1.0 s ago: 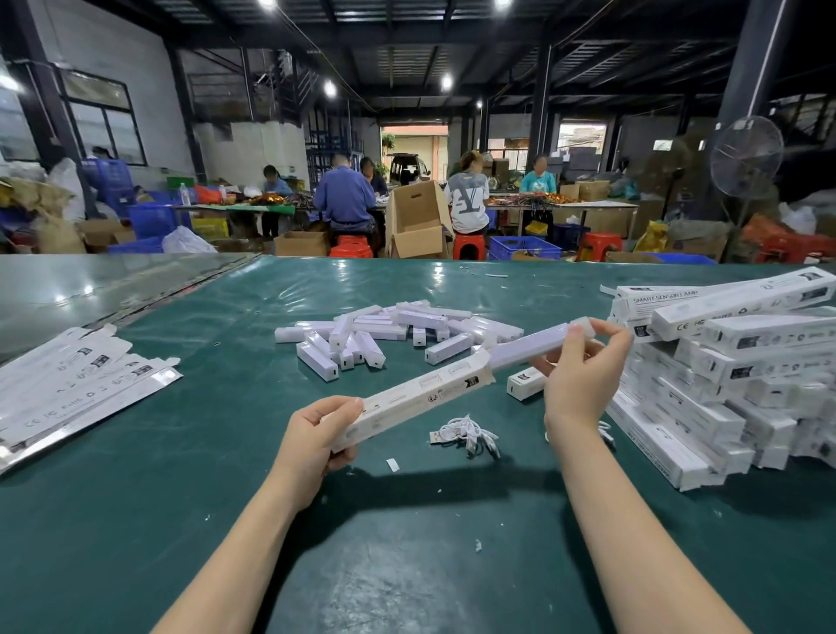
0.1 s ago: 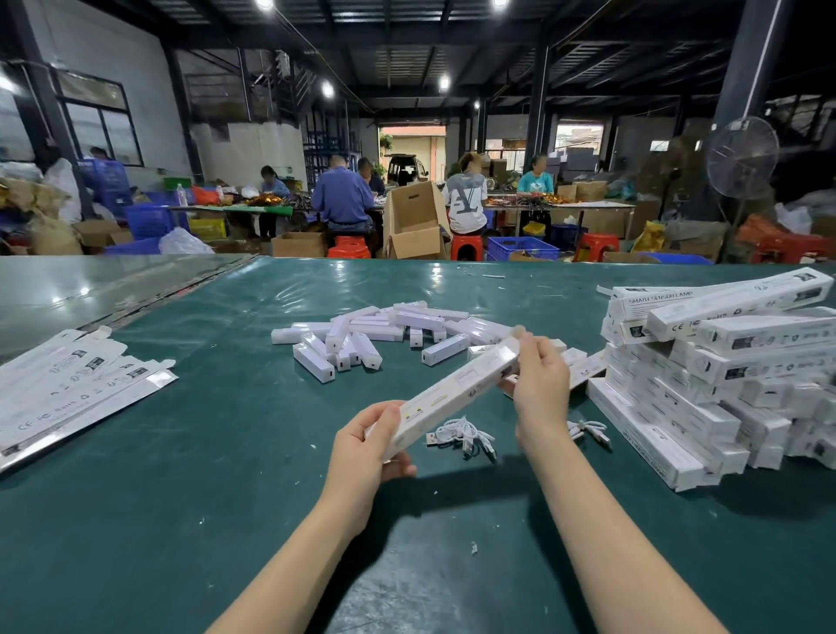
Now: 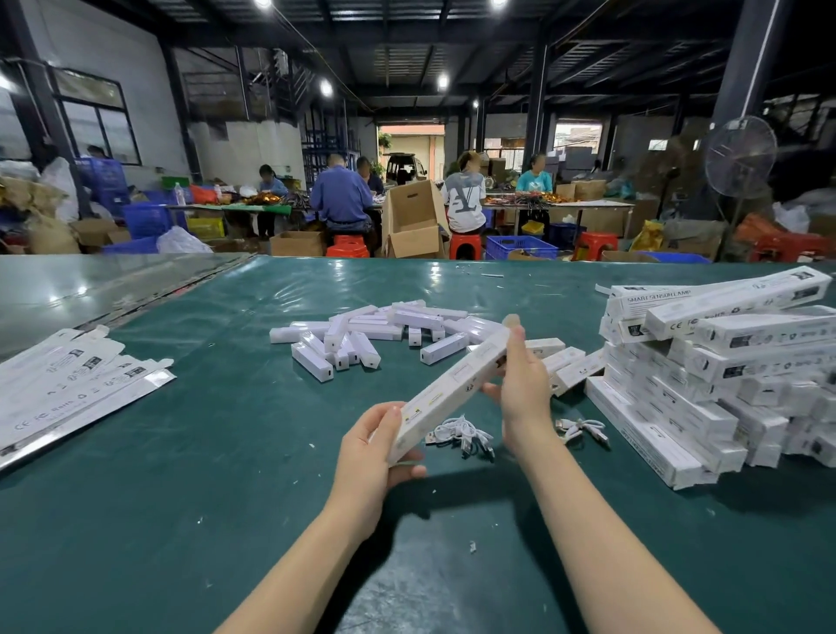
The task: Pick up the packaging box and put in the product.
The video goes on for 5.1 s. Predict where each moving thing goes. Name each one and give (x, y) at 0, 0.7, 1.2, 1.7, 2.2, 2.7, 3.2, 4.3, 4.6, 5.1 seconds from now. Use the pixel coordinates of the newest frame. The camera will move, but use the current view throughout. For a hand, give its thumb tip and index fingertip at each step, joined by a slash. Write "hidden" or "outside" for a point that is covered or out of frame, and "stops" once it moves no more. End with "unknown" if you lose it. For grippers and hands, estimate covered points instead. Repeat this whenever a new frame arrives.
long white printed packaging box: (451, 391) (368, 370) (382, 370) (400, 378) (399, 381) (436, 393) (438, 402) (436, 395) (433, 396) (426, 391)
bundled white USB cable: (447, 431) (450, 433) (484, 397) (419, 416) (417, 418) (505, 328) hidden hidden hidden hidden
left hand: (397, 407)/(412, 410) (338, 391)/(346, 420) (350, 393)/(357, 421) (383, 389)/(422, 399) (380, 394)/(416, 401) (407, 416)/(416, 422) (405, 421)/(416, 422) (402, 415)/(415, 422) (401, 416)/(414, 421) (396, 411)/(408, 419)
right hand: (511, 319)/(476, 335) (469, 446)/(450, 436) (491, 383)/(495, 371) (430, 402)/(414, 392) (406, 422)/(393, 403) (499, 329)/(506, 318) (491, 353)/(504, 349) (498, 354)/(467, 325) (488, 351)/(474, 348) (476, 351)/(468, 345)

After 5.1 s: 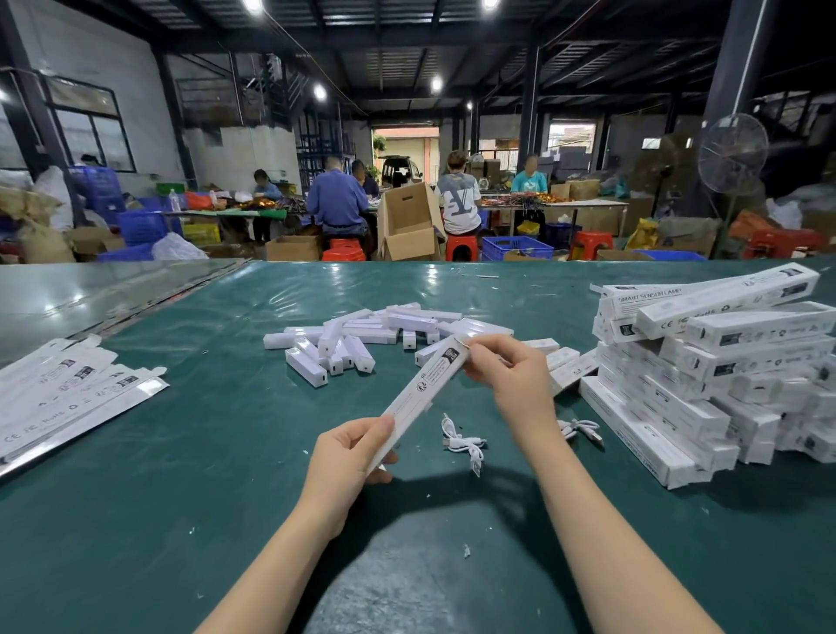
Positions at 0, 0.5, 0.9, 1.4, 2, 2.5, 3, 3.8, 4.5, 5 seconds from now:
long white printed packaging box: (418, 396) (428, 400) (421, 399) (416, 396) (426, 397) (431, 399) (427, 401) (411, 395) (479, 268) (710, 266)
left hand: (389, 417)/(401, 425) (396, 423)/(406, 430) (394, 421)/(406, 426) (392, 419)/(407, 426) (397, 423)/(411, 426) (399, 425)/(412, 427) (398, 424)/(411, 428) (389, 418)/(402, 429) (293, 397)/(317, 403) (312, 395)/(335, 398)
right hand: (467, 354)/(459, 349) (481, 355)/(480, 358) (463, 344)/(458, 343) (440, 353)/(446, 330) (475, 324)/(463, 337) (476, 341)/(470, 347) (469, 346)/(465, 345) (449, 356)/(440, 336) (522, 321)/(517, 323) (647, 270)/(637, 270)

